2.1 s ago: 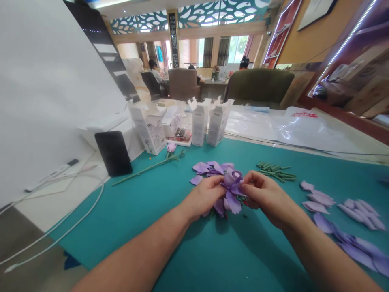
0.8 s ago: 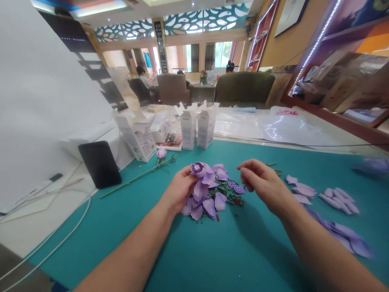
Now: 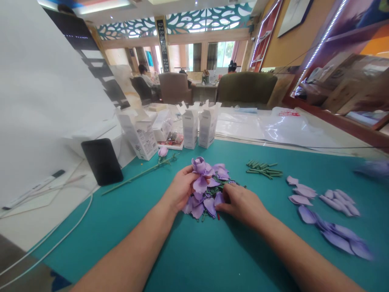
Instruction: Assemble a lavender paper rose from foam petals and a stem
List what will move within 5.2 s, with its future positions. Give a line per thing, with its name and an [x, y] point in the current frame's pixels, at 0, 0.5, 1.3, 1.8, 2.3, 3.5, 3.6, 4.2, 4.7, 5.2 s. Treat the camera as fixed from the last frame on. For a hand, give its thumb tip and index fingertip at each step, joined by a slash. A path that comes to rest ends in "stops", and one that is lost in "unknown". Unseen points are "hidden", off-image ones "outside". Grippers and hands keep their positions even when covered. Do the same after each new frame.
lavender rose head: [201, 171] [203, 173] [209, 178] [209, 178] [209, 179] [212, 184] [213, 184] [209, 176] [215, 168] [217, 169]
lavender petal: [219, 200] [219, 197] [227, 181] [225, 183] [225, 183] [225, 186] [225, 186] [221, 193] [218, 185] [217, 186]
left hand: [205, 175]/[206, 170] [208, 177]/[208, 169] [217, 179]/[215, 176] [218, 179]/[216, 175] [218, 178]/[218, 175] [222, 182]/[219, 176] [222, 182]/[219, 176] [213, 177]/[212, 171] [213, 177]/[211, 173] [215, 176]/[214, 169]
right hand: [219, 205]/[226, 201] [221, 204]/[226, 200] [229, 182]/[236, 186] [226, 179]/[232, 186] [225, 180]/[233, 187] [225, 181]/[233, 187] [225, 180]/[233, 187] [218, 186]/[226, 194] [215, 186]/[220, 192] [213, 187]/[217, 194]

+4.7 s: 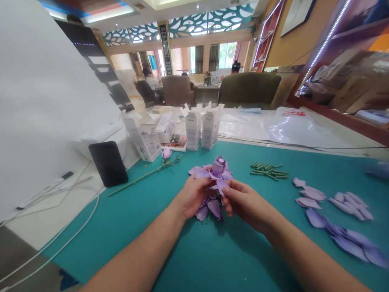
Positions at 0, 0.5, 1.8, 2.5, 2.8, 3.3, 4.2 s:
lavender rose head: [219, 170] [220, 171] [228, 178] [221, 174] [208, 164] [210, 167] [212, 169]
lavender petal: hidden hidden hidden [230, 197] [227, 196] [228, 193] [231, 183]
left hand: [217, 179]/[215, 175] [218, 178]/[217, 171] [228, 185]/[221, 178] [219, 179]/[216, 173] [209, 169]/[209, 170] [209, 172]/[213, 172] [211, 173]/[211, 168]
right hand: [219, 188]/[223, 194] [217, 189]/[221, 196] [223, 185]/[228, 162] [240, 170]/[234, 161] [230, 189]/[226, 192] [227, 196]/[222, 192] [229, 181]/[229, 178]

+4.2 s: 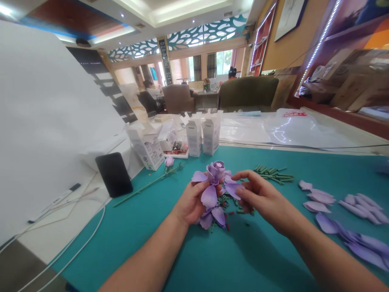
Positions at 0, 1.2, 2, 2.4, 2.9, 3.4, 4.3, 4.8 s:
lavender rose head: [215, 176] [219, 179] [221, 182] [221, 183] [222, 183] [217, 179] [209, 172] [211, 172]
lavender petal: [233, 190] [226, 193] [226, 194] [227, 194] [230, 192] hidden hidden hidden
left hand: [213, 180]/[213, 175] [216, 185]/[212, 179] [217, 188]/[212, 182] [218, 189]/[214, 183] [219, 190]/[215, 183] [214, 185]/[211, 178] [206, 179]/[203, 173] [207, 180]/[205, 173]
right hand: [231, 188]/[232, 184] [226, 189]/[231, 193] [226, 192]/[233, 195] [227, 191]/[233, 195] [230, 186]/[236, 190] [236, 178]/[236, 187] [221, 215]/[219, 209] [226, 207]/[220, 206]

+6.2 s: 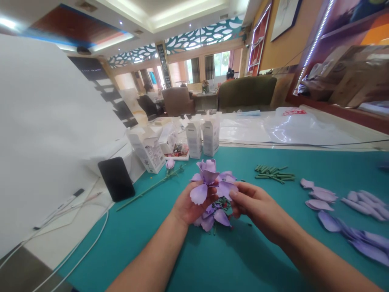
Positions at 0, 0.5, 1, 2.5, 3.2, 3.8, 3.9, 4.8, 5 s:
lavender rose head: [207, 174] [207, 174] [209, 174] [211, 178] [213, 176] [220, 174] [221, 174] [222, 179] [215, 176]
lavender petal: [227, 189] [227, 189] [227, 190] [228, 193] [223, 196] [224, 194] [224, 194] [221, 199] [215, 196]
left hand: [204, 180]/[211, 180] [205, 181]/[211, 179] [207, 182]/[211, 179] [210, 186]/[211, 182] [213, 181]/[214, 181] [221, 186]/[210, 176] [221, 186]/[211, 177] [220, 185]/[213, 181] [213, 181]/[209, 177]
right hand: [227, 190]/[226, 198] [228, 187]/[224, 193] [228, 187]/[223, 194] [227, 189]/[227, 196] [221, 195]/[223, 207] [220, 191]/[217, 201] [219, 192]/[217, 203] [215, 196]/[214, 211] [219, 191]/[217, 207]

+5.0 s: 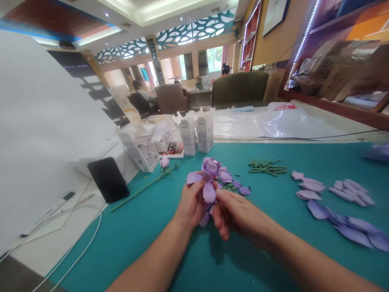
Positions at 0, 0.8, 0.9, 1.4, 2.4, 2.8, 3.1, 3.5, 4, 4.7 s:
lavender rose head: [209, 172] [194, 163] [195, 164] [197, 170] [201, 170] [202, 172] [206, 175] [210, 176] stops
lavender petal: hidden [214, 213] [216, 214] [214, 201] [215, 190] [217, 189] stops
left hand: [207, 177]/[203, 173] [192, 170]/[195, 167] [193, 170]/[195, 167] [192, 172]/[199, 170] [194, 170]/[198, 168] [197, 169]/[201, 170] [201, 172]/[204, 173] [207, 180]/[208, 178] [210, 182]/[209, 182] [209, 183]/[208, 181]
right hand: [213, 187]/[211, 203] [218, 216]/[218, 214] [219, 220]/[218, 217] [223, 202]/[222, 207] [216, 190]/[222, 193] [216, 186]/[222, 197] [216, 189]/[215, 190] [216, 191]/[216, 188] stops

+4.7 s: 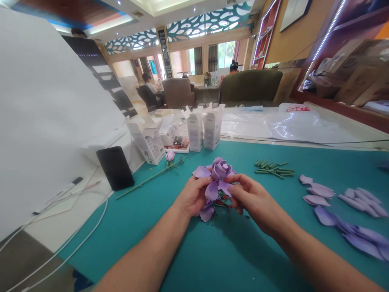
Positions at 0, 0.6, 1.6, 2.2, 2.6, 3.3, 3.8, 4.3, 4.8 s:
lavender rose head: [219, 173] [222, 174] [224, 176] [225, 177] [225, 176] [225, 177] [205, 162] stops
lavender petal: [225, 188] [226, 188] [233, 185] hidden hidden hidden hidden hidden hidden
left hand: [216, 178]/[215, 177] [218, 179]/[215, 173] [220, 180]/[216, 175] [220, 182]/[218, 175] [220, 180]/[218, 172] [223, 183]/[220, 174] [202, 169]/[200, 166] stops
right hand: [225, 186]/[224, 184] [225, 185]/[228, 185] [231, 179]/[242, 186] [230, 183]/[240, 187] [241, 176]/[238, 181] [235, 186]/[231, 189] [239, 178]/[234, 181] [231, 190]/[222, 183] [229, 195]/[221, 194]

